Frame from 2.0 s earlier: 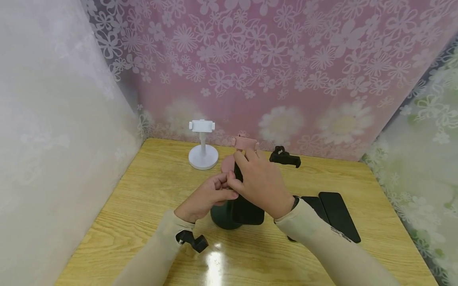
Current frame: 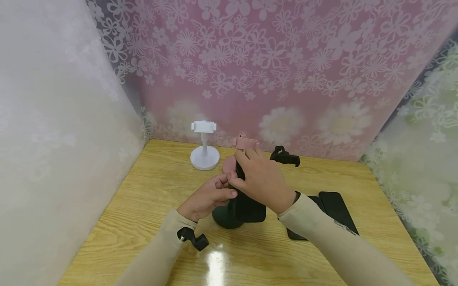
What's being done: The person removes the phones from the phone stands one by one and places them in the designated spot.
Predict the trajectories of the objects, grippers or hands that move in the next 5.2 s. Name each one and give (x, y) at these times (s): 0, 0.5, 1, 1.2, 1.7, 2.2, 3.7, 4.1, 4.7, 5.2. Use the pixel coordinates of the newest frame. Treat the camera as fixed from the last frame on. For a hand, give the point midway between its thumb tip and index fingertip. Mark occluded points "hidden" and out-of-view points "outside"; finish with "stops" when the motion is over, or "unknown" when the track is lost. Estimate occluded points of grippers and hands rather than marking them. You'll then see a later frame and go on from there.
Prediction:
black smartphone: (250, 195) (252, 195) (252, 194) (252, 194) (254, 194) (258, 191) (354, 229) (373, 235) (381, 234) (374, 226)
dark green phone stand: (230, 204) (232, 204) (232, 204) (232, 204) (235, 202) (237, 201) (239, 200) stops
right hand: (241, 166) (242, 165) (244, 165) (245, 165) (250, 166) (257, 164) (364, 207) (386, 215) (386, 214) (365, 202)

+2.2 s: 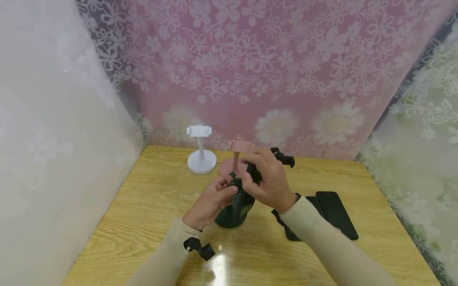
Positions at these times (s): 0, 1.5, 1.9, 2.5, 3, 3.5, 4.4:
black smartphone: (248, 191) (348, 227) (368, 233) (377, 231) (370, 224) (366, 222) (363, 221)
right hand: (249, 165) (357, 205) (379, 212) (380, 212) (361, 200) (352, 201) (361, 207)

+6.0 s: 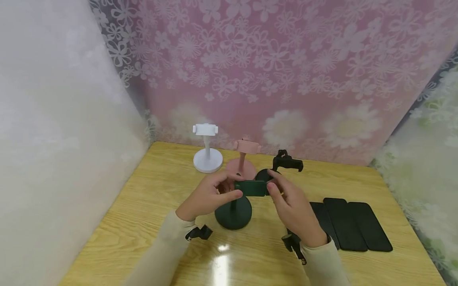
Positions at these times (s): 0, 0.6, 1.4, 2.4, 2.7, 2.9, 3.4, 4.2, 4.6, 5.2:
dark green phone stand: (235, 203) (237, 203) (240, 203) (338, 174) (321, 161) (315, 162) stops
left hand: (247, 186) (247, 186) (247, 183) (238, 178) (234, 181) (234, 180) (233, 180) (216, 163) (224, 166) (240, 181)
right hand: (271, 177) (264, 185) (267, 185) (382, 149) (362, 144) (356, 143) (354, 146) (350, 184) (312, 189) (287, 196)

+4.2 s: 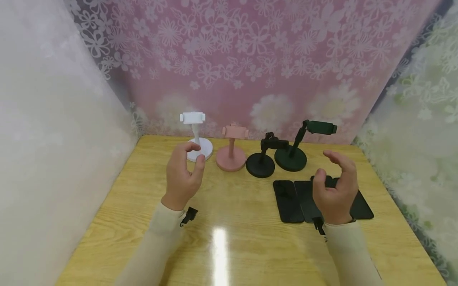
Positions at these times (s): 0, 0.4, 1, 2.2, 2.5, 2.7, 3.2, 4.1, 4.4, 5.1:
left hand: (204, 150) (213, 153) (229, 167) stops
right hand: (332, 160) (298, 169) (275, 177) (273, 182) (282, 182) (286, 180) (282, 184) (290, 188) (296, 184) (300, 191)

